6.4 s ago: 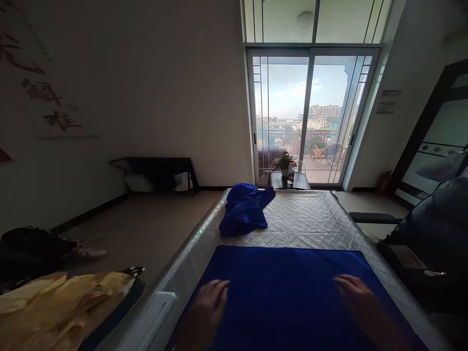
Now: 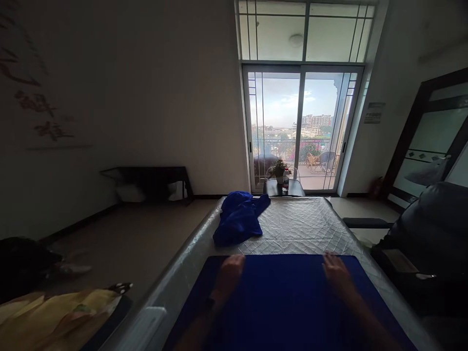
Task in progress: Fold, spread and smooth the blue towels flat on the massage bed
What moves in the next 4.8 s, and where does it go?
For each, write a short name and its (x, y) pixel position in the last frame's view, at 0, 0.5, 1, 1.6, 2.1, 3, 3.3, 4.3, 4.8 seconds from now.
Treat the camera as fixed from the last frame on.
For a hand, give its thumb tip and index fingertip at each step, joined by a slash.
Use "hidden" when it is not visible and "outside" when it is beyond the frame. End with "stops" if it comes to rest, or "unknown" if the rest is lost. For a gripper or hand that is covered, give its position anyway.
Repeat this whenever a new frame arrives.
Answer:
left hand: (243, 261)/(247, 261) (251, 269)/(251, 257) (249, 262)/(252, 258) (262, 270)/(262, 258) (226, 263)/(225, 256) (215, 266)/(219, 259) (254, 264)/(253, 255) (257, 264)/(256, 255) (245, 266)/(244, 257)

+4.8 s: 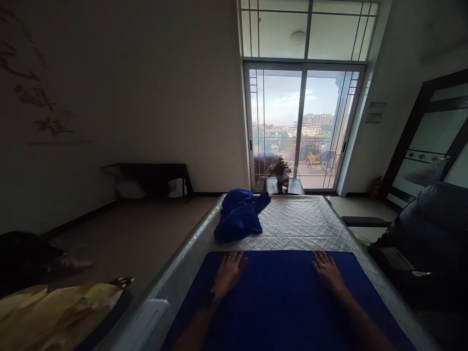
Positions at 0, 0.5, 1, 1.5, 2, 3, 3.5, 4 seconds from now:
left hand: (245, 261)/(244, 253) (255, 263)/(251, 253) (261, 285)/(256, 268) (209, 295)/(207, 282) (273, 305)/(271, 283) (282, 314)/(282, 288) unknown
right hand: (313, 265)/(311, 257) (314, 264)/(312, 254) (289, 281)/(293, 266) (351, 288)/(349, 277) (286, 304)/(288, 284) (282, 312)/(286, 289) unknown

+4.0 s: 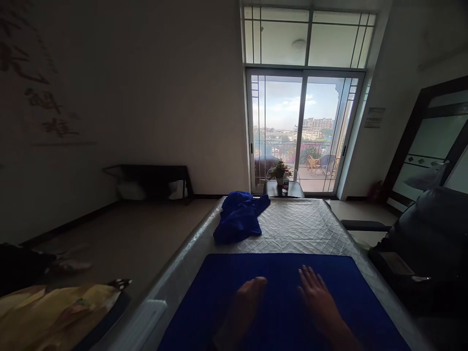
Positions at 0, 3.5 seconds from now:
left hand: (268, 282)/(270, 289) (258, 265)/(255, 255)

